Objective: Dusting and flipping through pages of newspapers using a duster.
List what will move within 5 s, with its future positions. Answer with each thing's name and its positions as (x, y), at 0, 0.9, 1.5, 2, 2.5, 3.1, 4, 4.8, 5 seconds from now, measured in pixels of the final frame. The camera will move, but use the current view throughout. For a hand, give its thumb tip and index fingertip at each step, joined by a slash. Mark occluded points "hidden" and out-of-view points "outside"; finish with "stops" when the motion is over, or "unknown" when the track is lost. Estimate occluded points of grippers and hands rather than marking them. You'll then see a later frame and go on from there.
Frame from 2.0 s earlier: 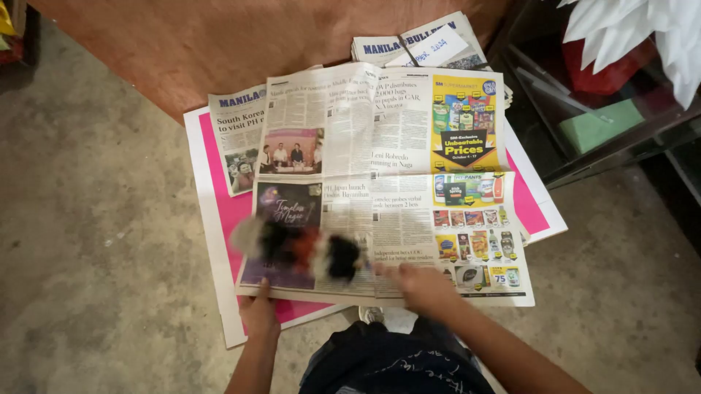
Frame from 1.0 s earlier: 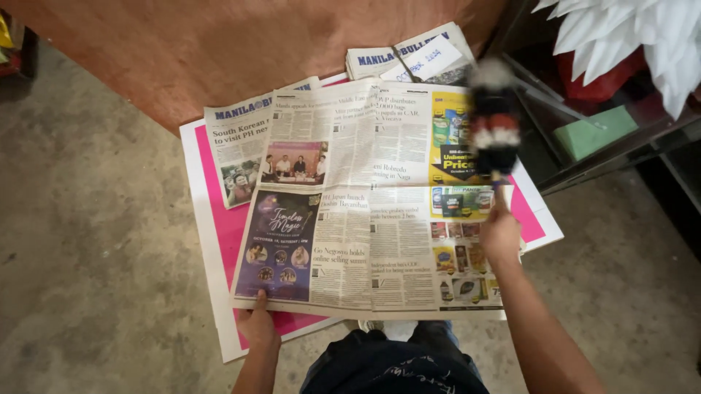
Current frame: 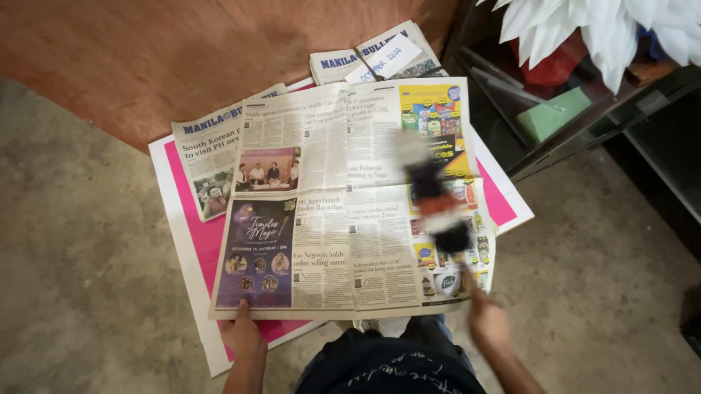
striped yarn duster: (438, 206) (427, 256) (544, 219) (556, 207) (559, 200) (554, 193) (460, 200) (287, 285) (342, 192)
left hand: (241, 304)/(233, 298) (396, 316)/(395, 286) (427, 309)/(431, 300) (425, 297)/(432, 281) (429, 287)/(436, 279) (407, 262)/(407, 255) (251, 293)/(261, 288) (264, 309)/(268, 314) (263, 307)/(266, 307)
right hand: (477, 301)/(473, 290) (483, 361)/(477, 339) (534, 337)/(548, 309) (540, 322)/(553, 297) (542, 317)/(555, 293) (533, 311)/(543, 285) (473, 297)/(475, 273) (393, 300)/(360, 292) (422, 256)/(402, 231)

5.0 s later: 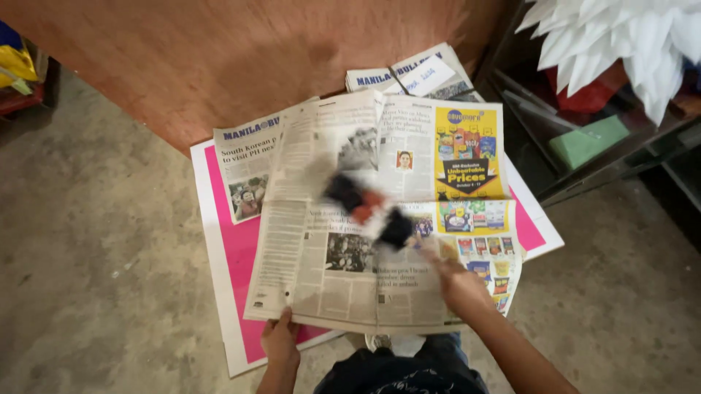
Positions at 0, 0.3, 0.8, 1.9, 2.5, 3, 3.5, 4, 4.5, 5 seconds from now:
striped yarn duster: (370, 206) (316, 216) (494, 141) (484, 213) (529, 243) (571, 288) (520, 220) (578, 220) (482, 224) (450, 220)
left hand: (284, 311)/(286, 313) (286, 314)/(287, 312) (284, 314)/(285, 310) (408, 347)/(419, 311) (415, 337)/(425, 302) (413, 330)/(416, 323) (420, 317)/(415, 311) (409, 283)/(409, 275) (321, 299)/(326, 295) (303, 310)/(308, 315)
right hand: (447, 276)/(428, 249) (406, 277)/(377, 243) (499, 228)/(504, 201) (493, 317)/(496, 291) (538, 365)/(543, 334) outside/(574, 379) (542, 325)/(541, 296) (554, 333)/(564, 309) (505, 328)/(502, 308) (483, 325)/(480, 296)

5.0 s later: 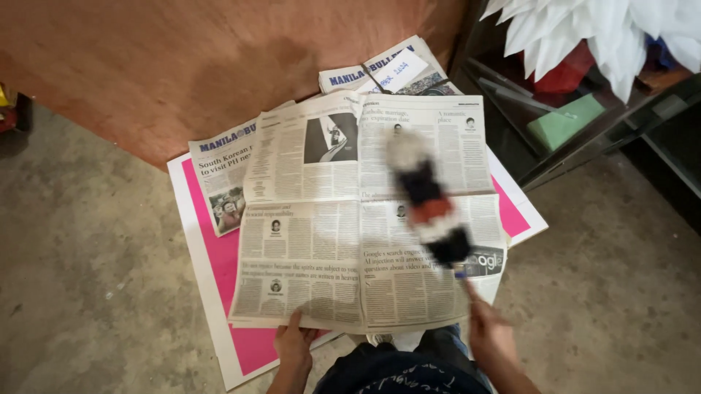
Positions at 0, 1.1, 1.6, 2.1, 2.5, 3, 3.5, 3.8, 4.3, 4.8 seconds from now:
striped yarn duster: (430, 210) (312, 188) (325, 201) (448, 162) (479, 202) (471, 240) (471, 278) (574, 237) (544, 226) (551, 224)
left hand: (295, 313)/(300, 317) (294, 314)/(300, 314) (295, 315)/(302, 318) (296, 315)/(304, 315) (370, 335)/(369, 322) (407, 324)/(407, 293) (413, 316)/(419, 306) (405, 318)/(405, 316) (408, 307)/(415, 296) (412, 300)/(416, 292)
right hand: (470, 312)/(465, 283) (407, 222)/(377, 203) (404, 226)/(406, 232) (480, 260)/(476, 244) (496, 303)/(499, 274) (518, 346)/(514, 320) (533, 379)/(519, 363) (574, 359)/(580, 337) (552, 346)/(558, 323) (550, 343)/(557, 318)

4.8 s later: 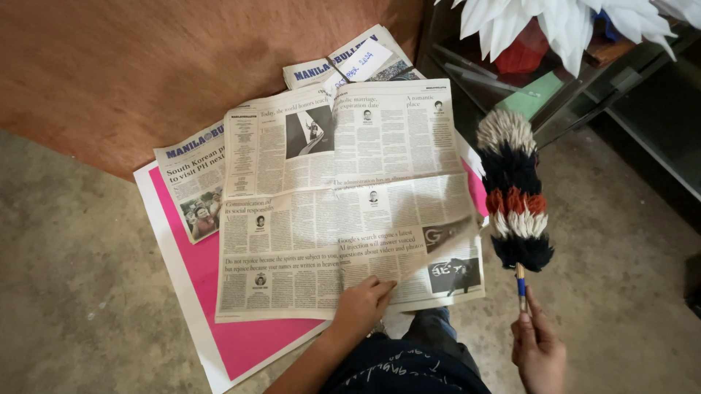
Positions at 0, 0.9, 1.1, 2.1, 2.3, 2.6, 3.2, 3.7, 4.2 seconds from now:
striped yarn duster: (516, 204) (458, 206) (459, 209) (287, 216) (266, 242) (322, 122) (452, 125) (421, 190) (399, 233)
left hand: (390, 290)/(393, 282) (285, 318)/(289, 311) (282, 323)/(282, 324) (272, 317)/(274, 318) (272, 317)/(273, 318) (271, 317)/(274, 319) (269, 316)/(271, 317) (268, 312)/(270, 314) (310, 312)/(286, 292)
right hand: (523, 318)/(528, 293) (482, 309)/(481, 282) (481, 307)/(482, 284) (379, 269)/(349, 247) (360, 245)/(333, 236) (389, 186)/(372, 161) (470, 215)/(471, 190) (465, 273)/(461, 250) (461, 319)/(452, 292)

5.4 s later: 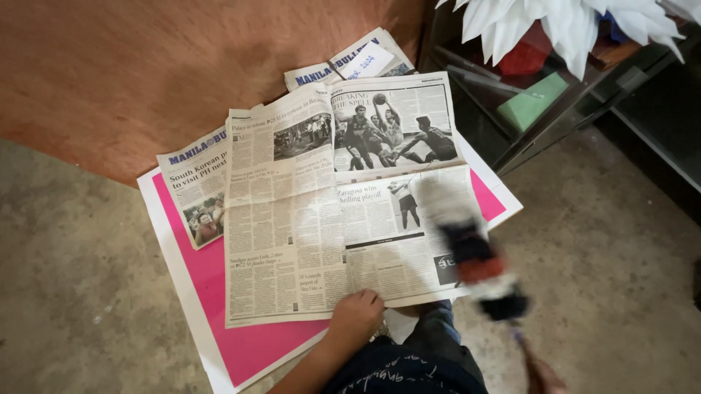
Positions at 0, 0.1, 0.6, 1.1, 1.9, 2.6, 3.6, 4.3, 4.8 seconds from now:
striped yarn duster: (480, 267) (534, 254) (555, 231) (495, 205) (445, 204) (340, 179) (293, 193) (432, 129) (377, 196)
left hand: (378, 302)/(375, 302) (386, 300)/(382, 298) (420, 289)/(425, 285) (378, 265)/(378, 263) (274, 318)/(277, 319) (274, 316)/(277, 313) (273, 317)/(276, 315) (271, 316)/(272, 314) (374, 316)/(372, 294)
right hand: (531, 363)/(524, 349) (551, 360)/(551, 343) (544, 345)/(555, 324) (498, 320)/(505, 296) (471, 303)/(472, 279) (406, 245)/(395, 225) (390, 218)/(360, 194) (454, 220)/(456, 179) (429, 270)/(422, 247)

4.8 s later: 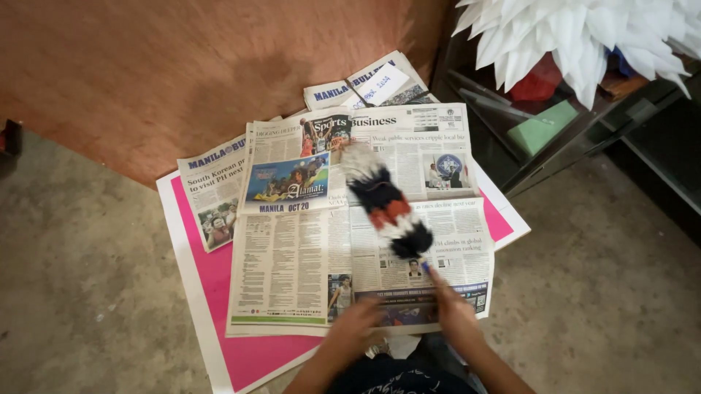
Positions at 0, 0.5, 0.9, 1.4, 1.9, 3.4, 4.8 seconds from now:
striped yarn duster: (390, 212) (405, 237) (497, 217) (500, 272) (548, 246) (506, 195) (443, 207)
left hand: (383, 333)/(381, 310) (397, 335)/(398, 322) (399, 320)/(402, 312) (400, 317)/(407, 310) (406, 315)/(412, 302) (465, 277)/(462, 271) (223, 304)/(224, 307)
right hand: (440, 289)/(433, 266) (459, 336)/(456, 304) (522, 337)/(520, 301) (542, 372)/(535, 352) (555, 359)/(559, 338) (483, 299)/(493, 288) (464, 303)/(460, 299)

